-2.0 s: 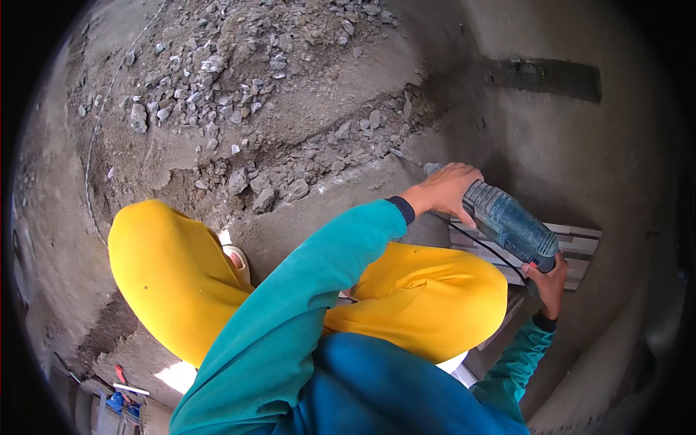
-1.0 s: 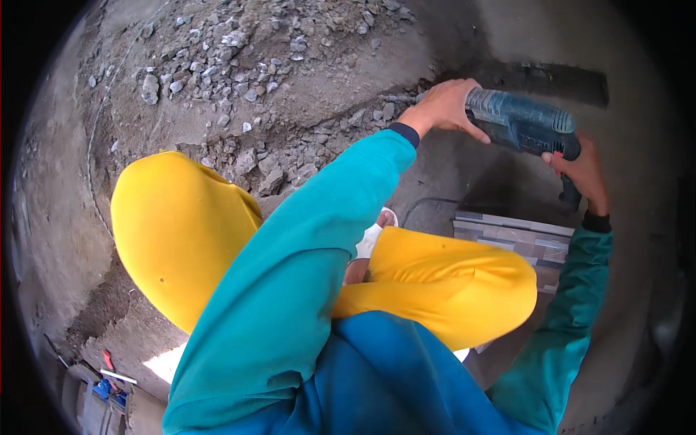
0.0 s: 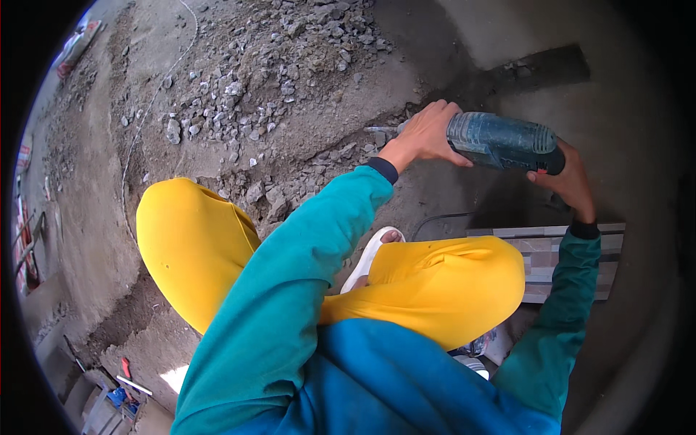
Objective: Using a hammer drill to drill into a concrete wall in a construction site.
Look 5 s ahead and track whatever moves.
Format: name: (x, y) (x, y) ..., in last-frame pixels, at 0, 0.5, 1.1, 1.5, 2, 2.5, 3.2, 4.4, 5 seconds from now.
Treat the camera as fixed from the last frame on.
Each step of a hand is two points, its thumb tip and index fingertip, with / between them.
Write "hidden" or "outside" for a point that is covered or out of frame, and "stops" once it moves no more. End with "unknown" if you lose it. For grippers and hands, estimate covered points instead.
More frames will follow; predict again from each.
blue corded hammer drill: (492, 140) (513, 187) (490, 149) (505, 167) (523, 179) (538, 206) stops
left hand: (464, 164)/(456, 117) (478, 199)/(487, 149) (459, 167)/(467, 120) (475, 189)/(481, 134) (478, 203)/(500, 150) unknown
right hand: (530, 177)/(533, 142) (538, 235)/(552, 203) (515, 190)/(535, 152) (544, 222)/(562, 173) (559, 223)/(572, 176) (548, 251)/(572, 220) (561, 242)/(579, 222) (573, 242)/(577, 235) (579, 246)/(585, 234)

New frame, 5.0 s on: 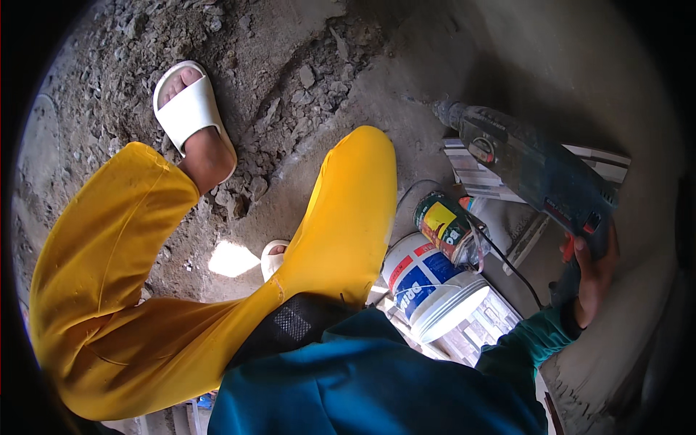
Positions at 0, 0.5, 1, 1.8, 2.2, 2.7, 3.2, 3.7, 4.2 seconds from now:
blue corded hammer drill: (531, 166) (531, 184) (524, 187) (547, 110) (549, 99) (564, 129) (563, 56) (568, 47) (563, 62)
left hand: (202, 121)/(171, 49) (182, 76)/outside (388, 119)/(422, 47) (500, 97)/(527, 54) (499, 93)/(516, 45) (520, 102)/(557, 79) (516, 55)/(531, 16) (521, 45)/(535, 11) (520, 55)/(541, 29)
right hand: (577, 238)/(587, 210) (570, 259)/(592, 233) (556, 275)/(571, 249) (575, 189)/(591, 172) (575, 171)/(589, 145) (575, 200)/(591, 185) (582, 93)/(592, 92) (588, 79)/(594, 86) (587, 97)/(588, 105)

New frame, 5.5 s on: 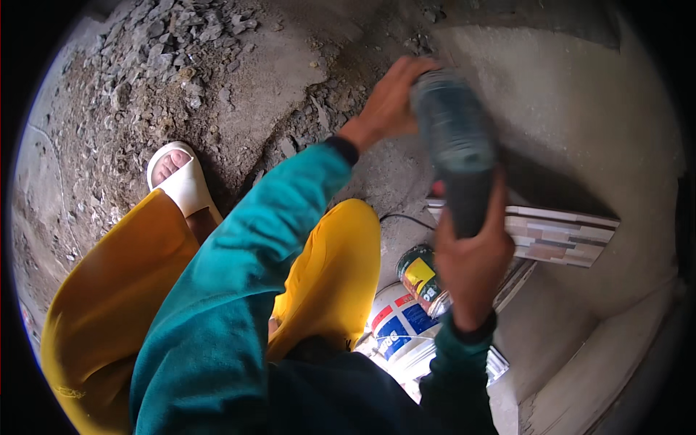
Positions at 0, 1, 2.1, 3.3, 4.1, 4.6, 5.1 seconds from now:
blue corded hammer drill: (455, 130) (561, 86) (550, 160) (569, 187) (551, 162) (528, 234) (565, 137)
left hand: (436, 114)/(445, 69) (511, 90)/(521, 43) (496, 146)/(519, 103) (512, 171)/(546, 127) (492, 153)/(513, 106) (477, 206)/(518, 175) (507, 133)/(526, 87)
right hand: (458, 218)/(501, 172) (586, 139)/(597, 136) (572, 228)/(580, 206) (593, 273)/(600, 254) (575, 227)/(582, 211) (533, 300)/(547, 279) (599, 202)/(601, 189)

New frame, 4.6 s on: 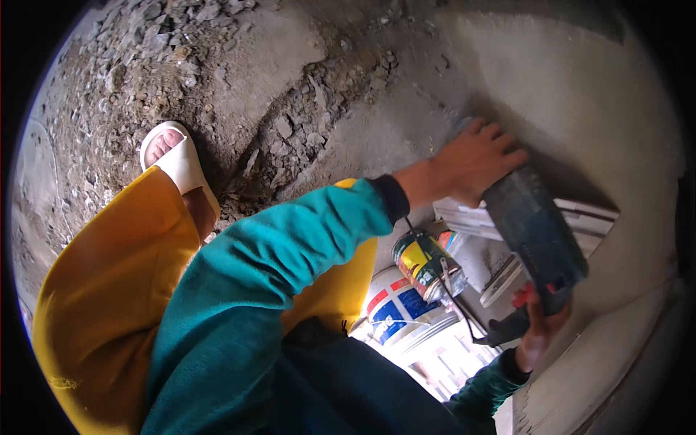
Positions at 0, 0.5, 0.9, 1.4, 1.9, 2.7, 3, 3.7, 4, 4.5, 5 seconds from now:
blue corded hammer drill: (527, 217) (567, 122) (549, 109) (538, 131) (520, 165) (575, 174) (564, 129) (572, 136) (548, 156) (531, 149) (504, 168)
left hand: (476, 187)/(518, 157) (507, 116)/(528, 71) (499, 107)/(517, 62) (485, 119)/(512, 82) (471, 142)/(509, 116) (513, 147)/(551, 107) (508, 113)/(536, 75) (514, 120)/(541, 87) (496, 130)/(531, 106) (483, 124)/(517, 102) (476, 142)/(503, 124)
right hand: (533, 285)/(546, 265) (601, 188)/(603, 176) (582, 169)/(586, 161) (567, 198)/(572, 184) (537, 221)/(538, 212) (591, 267)/(605, 245) (590, 193)/(594, 178) (595, 194)/(592, 192) (559, 214)/(561, 212) (544, 197)/(543, 191) (509, 207)/(507, 207)

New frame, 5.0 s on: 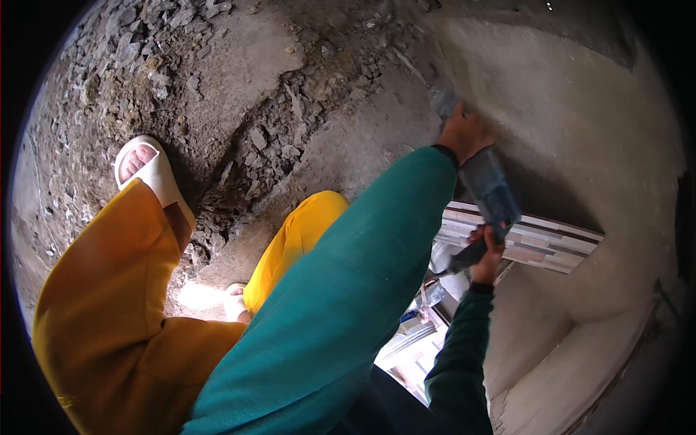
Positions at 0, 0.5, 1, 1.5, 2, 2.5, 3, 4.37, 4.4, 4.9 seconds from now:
blue corded hammer drill: (487, 185) (497, 205) (541, 178) (555, 153) (569, 107) (567, 110) (563, 114) (422, 171) (411, 163) (396, 193)
left hand: (459, 157)/(489, 140) (451, 164)/(497, 148) (490, 145)/(530, 117) (502, 129)/(533, 95) (511, 101)/(531, 57) (513, 97)/(532, 59) (508, 101)/(528, 65) (416, 144)/(415, 96) (409, 143)/(405, 93) (418, 127)/(424, 148)
right hand: (490, 226)/(488, 225) (495, 270)/(509, 257) (548, 241)/(559, 227) (566, 206)/(569, 206) (597, 152)/(596, 158) (592, 151)/(590, 154) (589, 150)/(586, 156) (420, 270)/(465, 217) (412, 270)/(454, 212) (405, 268)/(425, 207)

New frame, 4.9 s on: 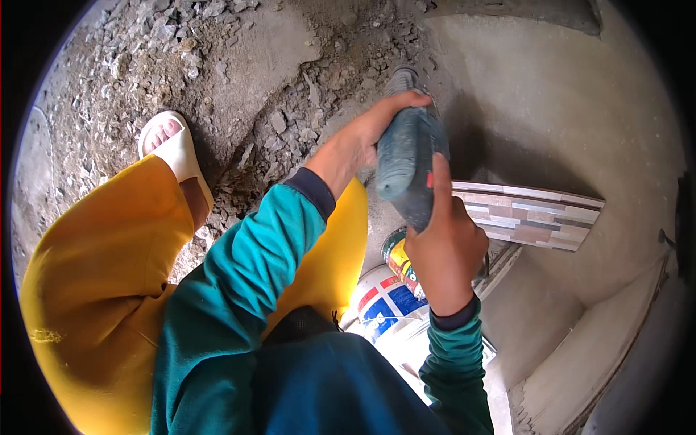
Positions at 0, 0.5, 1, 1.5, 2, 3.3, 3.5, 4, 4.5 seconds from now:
blue corded hammer drill: (411, 152) (406, 165) (437, 152) (543, 77) outside outside (556, 8) (558, 25) (551, 34)
left hand: (426, 96)/(432, 117) (419, 127)/(420, 135) (445, 94)/(444, 110) (535, 34)/(504, 42) outside outside outside outside/(465, 0) (532, 1)/(463, 11)
right hand: (423, 226)/(439, 158) (414, 235)/(425, 183) (447, 236)/(472, 196) (566, 151)/(582, 114) (567, 27)/(580, 31) (575, 23)/(588, 34) (575, 34)/(585, 46) (574, 51)/(583, 62) (563, 61)/(572, 69)

